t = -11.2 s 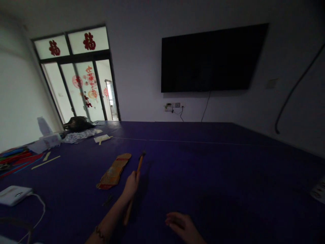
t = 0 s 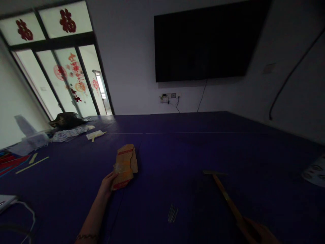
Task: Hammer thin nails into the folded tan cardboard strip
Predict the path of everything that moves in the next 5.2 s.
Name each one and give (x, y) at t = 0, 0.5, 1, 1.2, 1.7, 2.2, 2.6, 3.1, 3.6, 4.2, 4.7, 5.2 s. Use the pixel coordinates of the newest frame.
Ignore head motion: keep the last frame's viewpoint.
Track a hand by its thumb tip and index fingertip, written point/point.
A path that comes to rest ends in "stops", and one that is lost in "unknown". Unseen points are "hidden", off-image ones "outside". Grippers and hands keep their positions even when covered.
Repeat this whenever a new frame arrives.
folded tan cardboard strip: (125, 166) (135, 171) (150, 180) (164, 176) (168, 171) (171, 165) (171, 164) (170, 164) (170, 163) (173, 164) stops
left hand: (119, 174)/(119, 170) (126, 179)/(129, 174) (137, 184)/(142, 178) (150, 178)/(154, 174) (151, 168)/(153, 163) (150, 168)/(153, 164) (156, 171)/(156, 163) (155, 168)/(154, 163) (151, 164)/(150, 161) (153, 165)/(151, 163) (154, 170)/(154, 163) (148, 163)/(147, 161)

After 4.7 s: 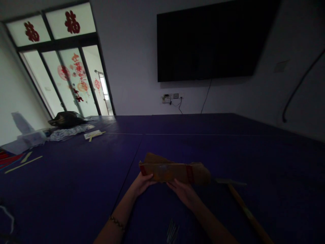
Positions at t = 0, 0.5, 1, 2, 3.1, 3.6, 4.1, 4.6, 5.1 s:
left hand: (152, 174)/(152, 167) (145, 167)/(145, 164) (151, 172)/(148, 159) (152, 171)/(152, 166) (150, 172)/(153, 167) (149, 170)/(152, 168) (148, 171)/(151, 168) (148, 172)/(152, 169) (145, 166)/(150, 165)
right hand: (174, 179)/(173, 171) (175, 178)/(175, 174) (177, 175)/(177, 169) (177, 176)/(181, 169) (175, 181)/(171, 181) (172, 181)/(172, 178) (171, 184)/(170, 179) (171, 187)/(167, 184) (171, 185)/(168, 184)

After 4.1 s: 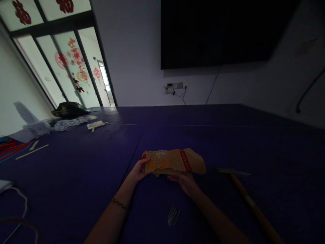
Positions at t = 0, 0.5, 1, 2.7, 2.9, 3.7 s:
folded tan cardboard strip: (173, 162) (174, 163) (173, 163) (168, 156) (172, 164) (172, 163)
left hand: (150, 160)/(154, 158) (151, 161)/(154, 158) (148, 156)/(152, 155) (141, 154)/(145, 150) (145, 155)/(149, 151) (147, 157)/(150, 153)
right hand: (173, 172)/(172, 168) (173, 175)/(170, 172) (174, 173)/(170, 172) (178, 165)/(175, 160) (185, 165)/(179, 159) (191, 163)/(192, 159)

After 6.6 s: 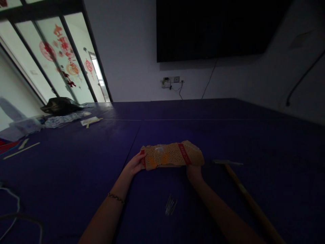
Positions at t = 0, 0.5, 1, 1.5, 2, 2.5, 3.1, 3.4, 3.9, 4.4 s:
folded tan cardboard strip: (171, 155) (172, 158) (172, 161) (172, 163) (172, 164) (172, 165) (169, 164) (168, 164) (168, 165) (168, 167)
left hand: (148, 155)/(150, 148) (147, 155)/(149, 150) (149, 157)/(151, 153) (149, 158)/(151, 154) (150, 159)/(151, 155) (154, 165)/(162, 162) (155, 167)/(162, 163) (157, 167)/(163, 163) (163, 168)/(167, 159) (164, 169)/(167, 162)
right hand: (186, 153)/(188, 148) (183, 148)/(183, 144) (192, 147)/(186, 150) (188, 154)/(183, 158) (187, 163)/(184, 158) (186, 161)/(185, 159) (169, 167)/(167, 157) (170, 167)/(166, 158) stops

